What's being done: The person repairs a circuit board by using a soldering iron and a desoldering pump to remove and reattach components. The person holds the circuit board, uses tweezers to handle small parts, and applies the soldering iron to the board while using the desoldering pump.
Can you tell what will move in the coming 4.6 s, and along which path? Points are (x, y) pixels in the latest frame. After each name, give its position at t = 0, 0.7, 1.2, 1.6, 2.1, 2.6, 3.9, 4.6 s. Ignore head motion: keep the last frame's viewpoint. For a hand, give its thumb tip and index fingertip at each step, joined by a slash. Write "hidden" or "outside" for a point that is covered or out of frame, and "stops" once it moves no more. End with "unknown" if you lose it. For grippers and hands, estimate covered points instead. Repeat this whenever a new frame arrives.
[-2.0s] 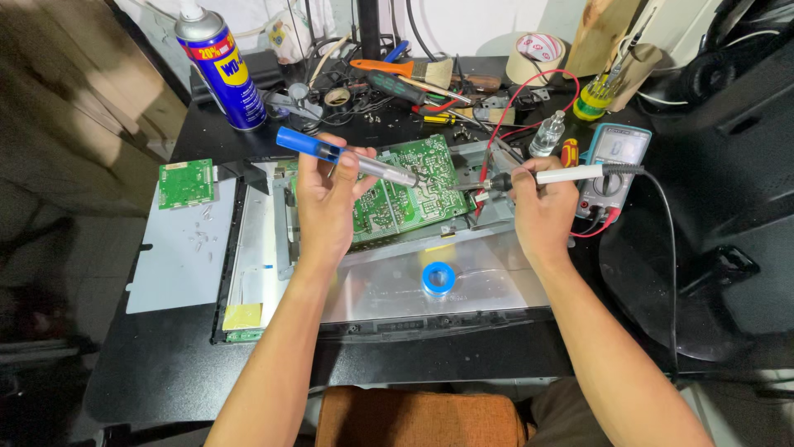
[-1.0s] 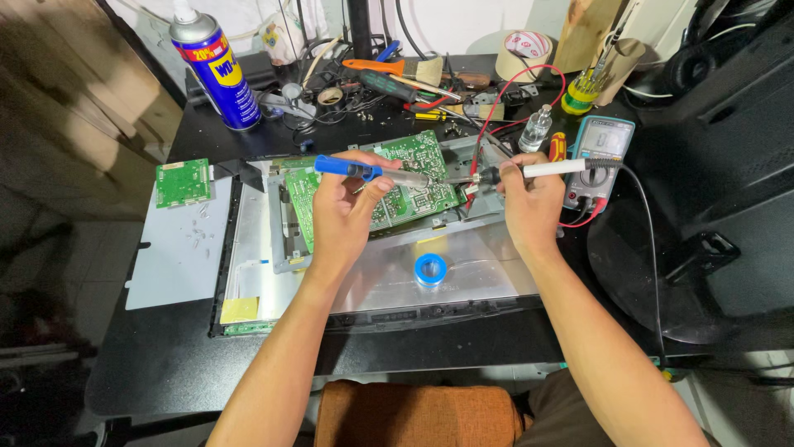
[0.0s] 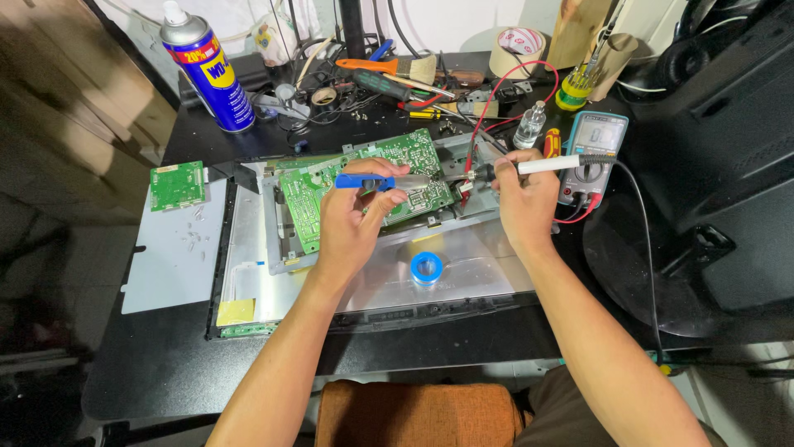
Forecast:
blue and silver desoldering pump: (385, 183) (388, 184) (394, 186) (343, 158) (170, 176) (158, 183) (221, 256) (221, 256)
white-handled soldering iron: (531, 168) (532, 168) (532, 167) (543, 167) (535, 163) (528, 166) (568, 141) (642, 132)
large green and yellow circuit board: (370, 189) (370, 189) (370, 189) (370, 189) (370, 189) (370, 189) (394, 185) (423, 131)
left hand: (402, 194)/(390, 176) (404, 194)/(393, 176) (409, 191)/(404, 176) (357, 160)/(340, 138) (95, 164)/(166, 159) (163, 181)/(188, 189) (408, 227)/(401, 132) (433, 177)/(405, 60)
right hand: (502, 161)/(501, 166) (501, 161)/(502, 165) (502, 161)/(504, 163) (515, 154)/(519, 157) (512, 152)/(522, 148) (500, 153)/(510, 144) (552, 138)/(563, 111) (622, 128)/(637, 99)

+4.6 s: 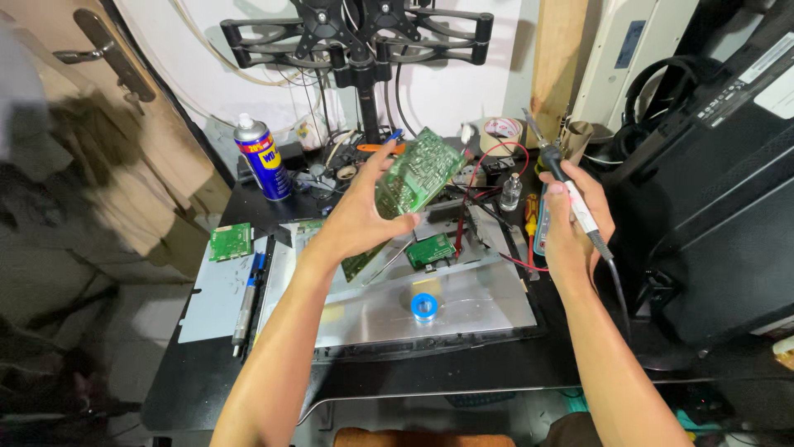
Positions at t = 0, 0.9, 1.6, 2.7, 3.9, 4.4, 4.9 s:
white-handled soldering iron: (569, 190) outside outside hidden hidden hidden hidden
large green and yellow circuit board: (403, 192) outside outside (298, 198) (317, 246) stops
metal tweezers: hidden hidden hidden (435, 211) (432, 174) (420, 188) (412, 200)
left hand: (413, 226)/(390, 144) outside outside (238, 182)/(327, 153) (283, 209)/(349, 212) (289, 209)/(354, 218) (296, 209)/(356, 218)
right hand: (553, 187)/(563, 167) outside outside (442, 225)/(433, 210) (437, 171)/(439, 165) (418, 187)/(437, 181) (405, 202)/(430, 193)

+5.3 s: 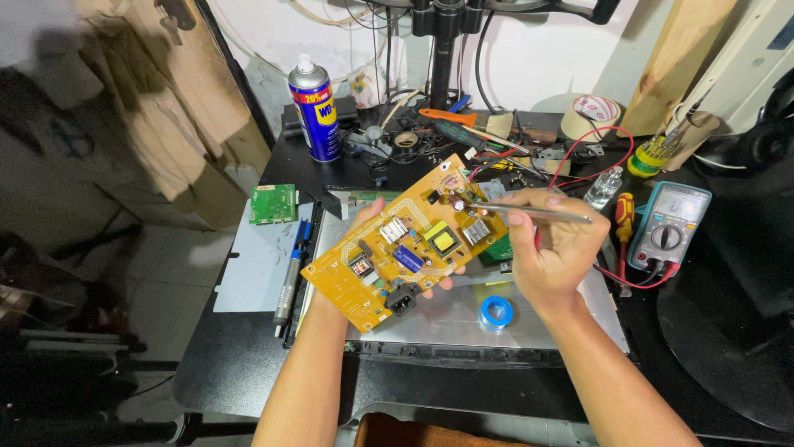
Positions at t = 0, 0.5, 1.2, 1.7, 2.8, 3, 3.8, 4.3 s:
large green and yellow circuit board: (404, 243) (403, 247) (393, 234) (398, 230) (396, 232) (396, 229) (405, 237) (407, 239)
metal tweezers: (528, 211) (539, 192) (513, 209) (462, 226) (450, 202) stops
left hand: (379, 191)/(448, 213) (383, 192)/(450, 214) (365, 181)/(441, 197) (368, 186)/(425, 188) (363, 195)/(415, 190) (362, 197)/(415, 191) (373, 211)/(426, 206) (377, 215)/(428, 210)
right hand: (515, 215)/(553, 203) (527, 194)/(558, 181) (508, 211)/(539, 207) (455, 236)/(473, 232) (461, 238)/(448, 200) (464, 236)/(449, 198) (457, 234)/(447, 203) (456, 234)/(450, 207)

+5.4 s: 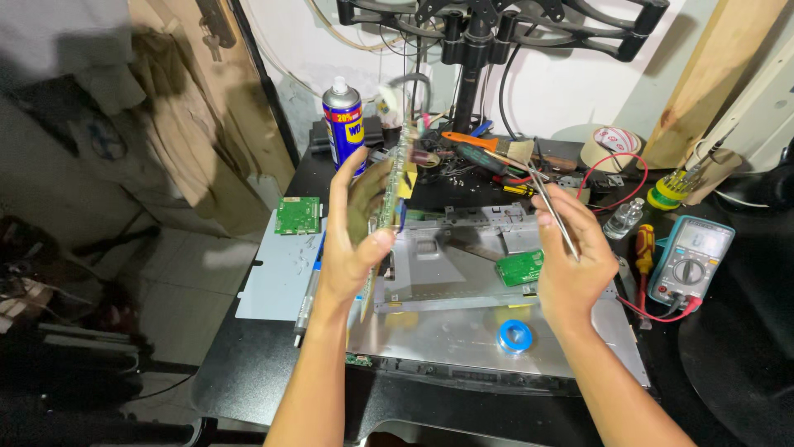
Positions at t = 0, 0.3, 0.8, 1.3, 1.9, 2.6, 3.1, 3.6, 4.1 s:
large green and yellow circuit board: (390, 211) (429, 205) (441, 220) (437, 214) stops
metal tweezers: (553, 211) (616, 191) (598, 211) (592, 196) (531, 228) (531, 233) (521, 232) stops
left hand: (378, 234)/(367, 149) (448, 253)/(413, 172) (469, 268)/(466, 201) (465, 261)/(456, 194) (463, 247)/(426, 184) unknown
right hand: (544, 219)/(554, 201) (627, 196)/(619, 185) (619, 201)/(593, 211) (595, 197)/(603, 194) (517, 228)/(521, 215) stops

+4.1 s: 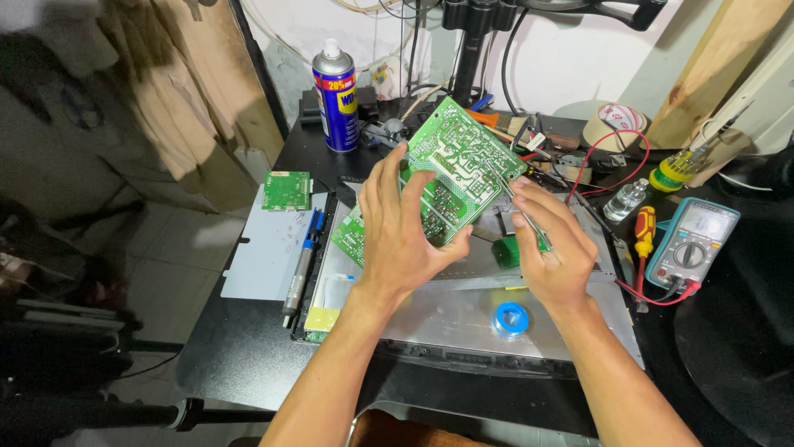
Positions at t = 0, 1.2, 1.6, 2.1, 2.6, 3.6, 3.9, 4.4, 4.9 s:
large green and yellow circuit board: (433, 187) (407, 196) (421, 243) (422, 261) (420, 262) (421, 263) (421, 260) (414, 242) (419, 233)
metal tweezers: (522, 211) (574, 180) (576, 185) (566, 190) (560, 196) (551, 195) (555, 199) (503, 218) (491, 223)
left hand: (465, 229)/(428, 171) (359, 169)/(435, 152) (391, 180)/(466, 203) (413, 193)/(479, 227) (415, 195)/(481, 226) (420, 199)/(480, 230) (416, 197)/(475, 230) (401, 183)/(468, 206) (394, 183)/(459, 192)
right hand: (516, 210)/(519, 195) (575, 194)/(582, 176) (588, 182)/(573, 176) (567, 186)/(554, 180) (549, 194)/(545, 181) (549, 190)/(536, 191) (550, 196)/(541, 193) (499, 227)/(509, 221) (487, 234)/(487, 208)

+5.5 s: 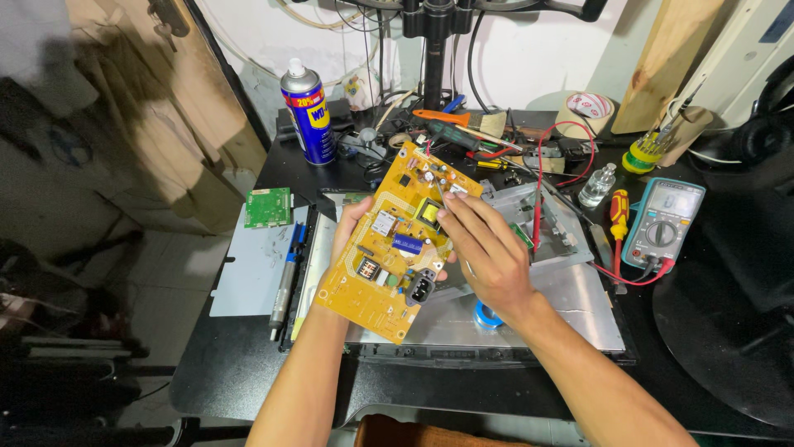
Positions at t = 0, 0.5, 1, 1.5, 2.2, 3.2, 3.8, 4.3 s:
metal tweezers: (452, 214) (447, 212) (444, 209) (442, 208) (486, 222) (477, 236) (476, 237) (530, 218)
right hand: (461, 239)/(445, 208) (454, 243)/(441, 212) (456, 242)/(441, 213) (456, 241)/(441, 213) (476, 222)/(479, 204) (465, 231)/(463, 214) (462, 232)/(461, 217) (534, 222)/(530, 204)

